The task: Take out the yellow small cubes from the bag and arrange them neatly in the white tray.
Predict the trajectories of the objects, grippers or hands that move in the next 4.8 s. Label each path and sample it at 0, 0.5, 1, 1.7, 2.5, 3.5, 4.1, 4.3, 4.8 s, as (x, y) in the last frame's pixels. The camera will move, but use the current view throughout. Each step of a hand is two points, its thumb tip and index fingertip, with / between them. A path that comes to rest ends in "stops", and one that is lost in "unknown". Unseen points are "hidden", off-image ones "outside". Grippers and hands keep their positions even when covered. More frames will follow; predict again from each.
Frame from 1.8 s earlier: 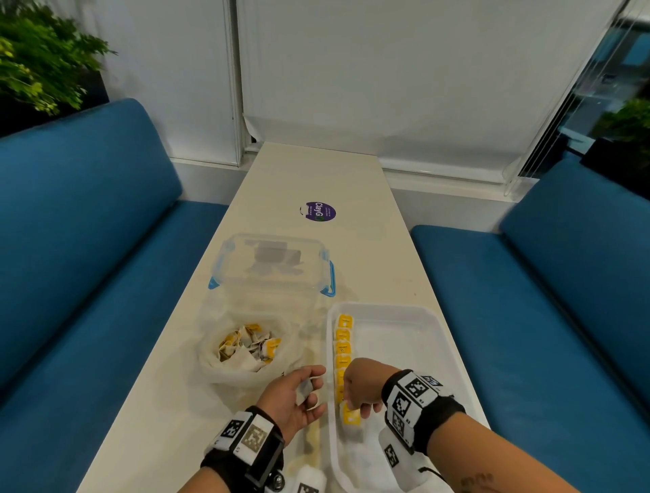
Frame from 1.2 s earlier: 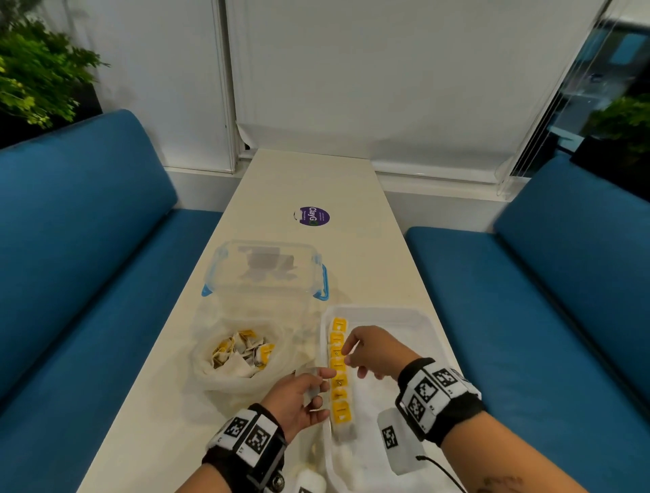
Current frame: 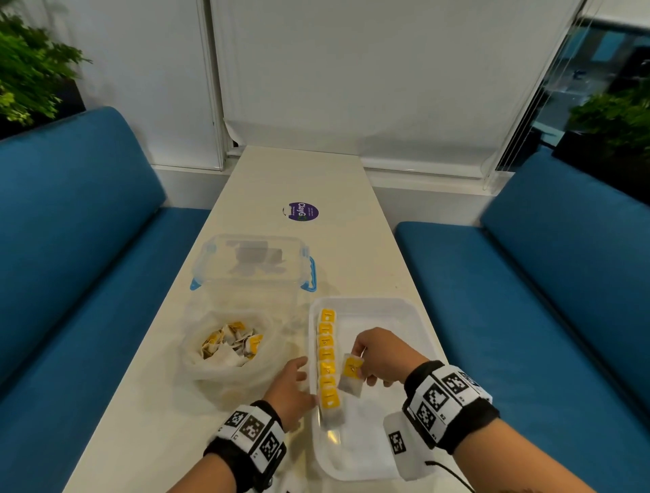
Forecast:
yellow-labelled packet: (352, 370) (338, 429) (330, 413) stops
bunch of yellow-labelled packets: hidden hidden hidden hidden hidden (237, 303) (320, 317) (332, 320) (322, 322)
left hand: (316, 400)/(308, 360) (319, 402)/(311, 363) (317, 400)/(313, 366) (230, 324)/(235, 310) (187, 351)/(202, 320) (174, 289)/(212, 287) (300, 300)/(338, 303) (327, 308)/(358, 313) (332, 314)/(338, 323)
right hand: (360, 371)/(356, 368) (347, 418)/(344, 419) (338, 402)/(348, 407) (323, 334)/(327, 330) (212, 365)/(206, 348) (239, 324)/(241, 316) (310, 314)/(311, 318) (329, 315)/(336, 325) (318, 329)/(327, 316)

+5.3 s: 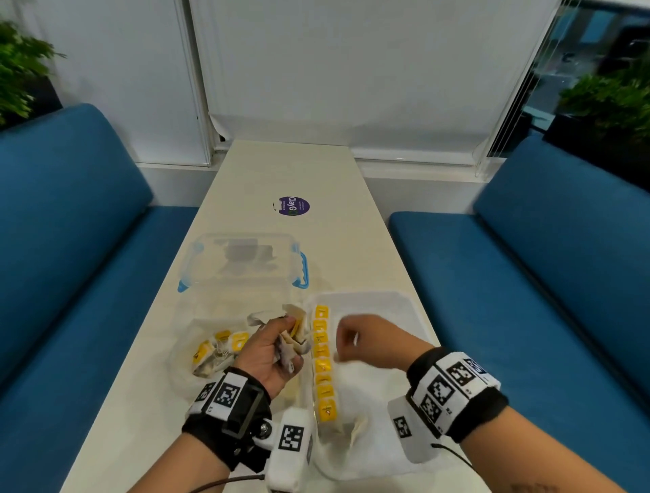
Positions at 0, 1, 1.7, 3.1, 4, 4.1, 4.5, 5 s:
bunch of yellow-labelled packets: (287, 335) (290, 363) (293, 364) (309, 370) (318, 379) (320, 378) (314, 366) (311, 359)
yellow-labelled packet: (356, 431) (364, 386) (354, 433) (330, 429) stops
yellow-labelled packet: hidden hidden hidden hidden (311, 342) (310, 336) (326, 309) (358, 279)
left hand: (296, 320)/(297, 323) (298, 347)/(296, 351) (300, 348)/(300, 352) (315, 356)/(313, 360) (332, 363)/(325, 370) (327, 350)/(325, 361) (302, 331)/(320, 348) (305, 327)/(312, 338)
right hand: (332, 352)/(338, 346) (380, 380)/(366, 365) (359, 423)/(362, 418) (325, 317)/(335, 339) (325, 338)/(340, 354) (324, 329)/(330, 343) (326, 306)/(334, 317) (356, 278)/(365, 281)

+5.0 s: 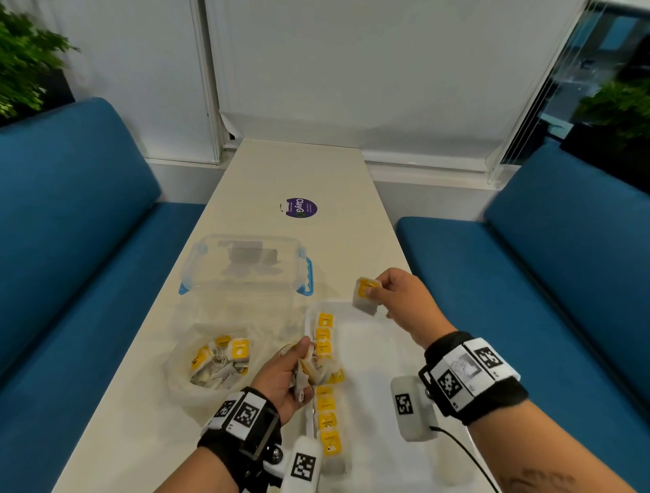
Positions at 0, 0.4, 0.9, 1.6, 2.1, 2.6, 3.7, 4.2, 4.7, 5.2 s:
bunch of yellow-labelled packets: (313, 372) (313, 373) (309, 385) (299, 390) (296, 393) (303, 383) (294, 377) (315, 382) (318, 381) (309, 368)
yellow-labelled packet: (367, 293) (356, 320) (342, 321) stops
yellow-labelled packet: hidden hidden (332, 366) (329, 366) (342, 328) (339, 330) (334, 360) (345, 362) (340, 371) (330, 348)
left hand: (308, 338)/(315, 349) (308, 342)/(314, 353) (308, 355)/(316, 363) (304, 357)/(310, 367) (298, 361)/(306, 370) (311, 351)/(316, 356) (317, 346)/(311, 354) (332, 359)/(325, 366) (346, 372)/(343, 372) (320, 348)/(317, 355)
right hand: (364, 289)/(373, 292) (362, 320)/(358, 318) (346, 323)/(346, 325) (339, 379)/(323, 356) (350, 325)/(353, 323) (343, 324)/(349, 325) (354, 373)/(355, 353) (353, 343)/(355, 330) (337, 335)/(332, 337) (331, 320)/(336, 333)

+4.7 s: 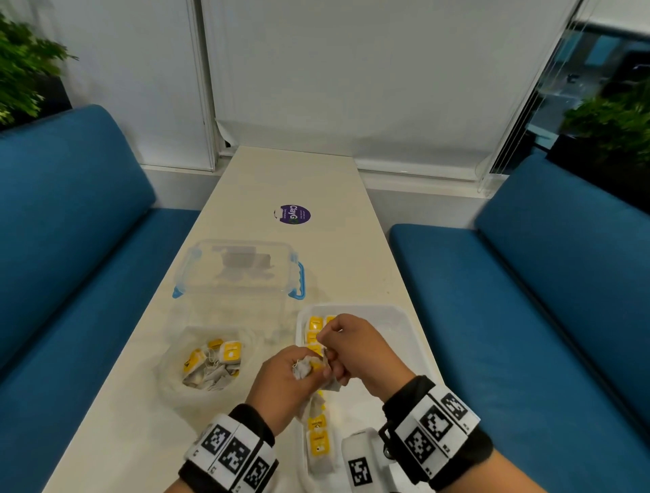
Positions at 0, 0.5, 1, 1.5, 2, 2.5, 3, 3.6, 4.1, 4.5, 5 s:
bunch of yellow-labelled packets: (307, 380) (298, 369) (290, 370) (288, 379) (292, 382) (305, 377) (319, 389) (315, 390) (312, 387) (293, 377) (290, 376)
yellow-labelled packet: (327, 370) (318, 348) (354, 315) (335, 331) stops
yellow-labelled packet: hidden hidden hidden hidden hidden hidden hidden (322, 360) (331, 348) (346, 338) (356, 339)
left hand: (333, 371)/(330, 371) (309, 349)/(306, 355) (305, 354)/(308, 352) (302, 367)/(306, 365) (307, 369)/(310, 367) (305, 352)/(317, 353) (321, 351)/(335, 358) (320, 355)/(329, 359) (324, 359)/(330, 361) (294, 353)/(300, 351) (293, 355)/(299, 350)
right hand: (326, 336)/(321, 338) (320, 322)/(325, 335) (353, 308)/(356, 315) (340, 335)/(341, 338) (337, 339)/(346, 329) (335, 336)/(339, 329) (320, 358)/(326, 360) (323, 352)/(328, 357) (329, 344)/(332, 348) (353, 331)/(353, 338) (364, 330)/(364, 335)

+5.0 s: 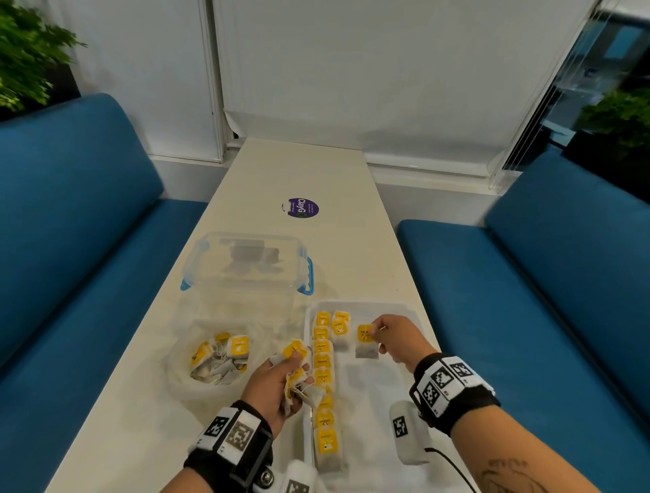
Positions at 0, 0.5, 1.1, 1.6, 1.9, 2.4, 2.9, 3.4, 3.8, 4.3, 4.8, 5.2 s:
bunch of yellow-labelled packets: (298, 373) (291, 377) (300, 371) (313, 366) (303, 371) (318, 381) (318, 376) (306, 369) (301, 369) (298, 374) (332, 380) (331, 380)
yellow-labelled packet: (366, 337) (341, 340) stops
yellow-labelled packet: hidden hidden hidden (321, 383) (335, 365) (342, 375) (346, 367) (337, 406) (337, 406) (360, 378) (360, 359) (355, 351)
yellow-labelled packet: hidden hidden hidden hidden hidden (319, 355) (318, 351) (301, 346) (296, 347) (296, 354) (336, 360) (334, 357)
left hand: (302, 352)/(308, 347) (298, 355)/(308, 351) (306, 347)/(312, 343) (319, 344)/(325, 346) (309, 351)/(314, 353) (330, 359)/(336, 363) (336, 360)/(340, 356) (319, 350)/(322, 355) (312, 351)/(315, 357) (312, 358)/(313, 359) (353, 371)/(350, 366) (352, 369)/(353, 360)
right hand: (373, 328)/(373, 333) (349, 336)/(350, 338) (346, 331)/(351, 327) (322, 388)/(329, 382) (338, 359)/(343, 359) (341, 363)/(338, 360) (345, 351)/(333, 354) (350, 352)/(353, 349) (356, 390)/(356, 376) (357, 369)/(362, 363) (351, 361)/(343, 339) (343, 350)/(349, 335)

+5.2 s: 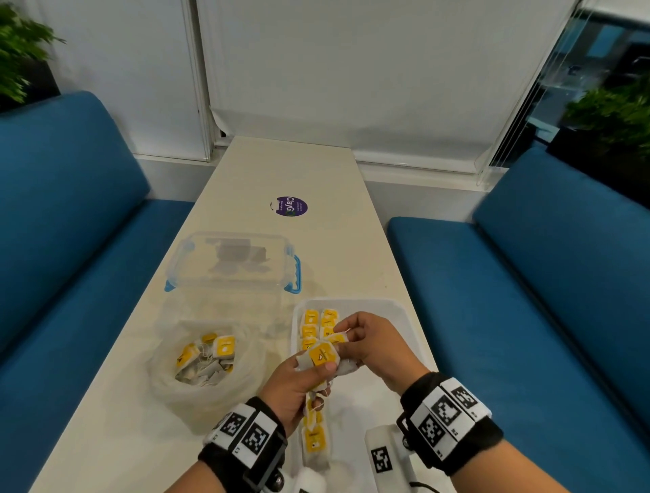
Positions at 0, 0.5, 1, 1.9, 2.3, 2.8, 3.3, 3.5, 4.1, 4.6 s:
bunch of yellow-labelled packets: (317, 378) (292, 368) (282, 373) (303, 401) (292, 402) (285, 395) (285, 386) (290, 380) (295, 369) (300, 394)
yellow-labelled packet: (320, 355) (292, 348) (283, 354) (330, 348) (347, 341) (337, 369) (331, 360) (331, 360) hidden hidden
yellow-labelled packet: hidden hidden hidden hidden hidden hidden hidden hidden (304, 377) (322, 365)
left hand: (337, 367)/(340, 357) (305, 353)/(308, 357) (294, 358)/(297, 366) (318, 370)/(321, 380) (305, 366)/(314, 374) (295, 362)/(303, 365) (295, 355)/(303, 357) (297, 352)/(305, 352) (300, 348)/(306, 340) (315, 362)/(317, 366)
right hand: (330, 348)/(336, 333) (358, 343)/(349, 334) (340, 349)/(336, 340) (336, 349)/(344, 344) (351, 338)/(356, 340) (344, 363)/(340, 362) (337, 354)/(338, 351) (333, 347)/(344, 338) (307, 376)/(314, 367) (323, 348)/(319, 343)

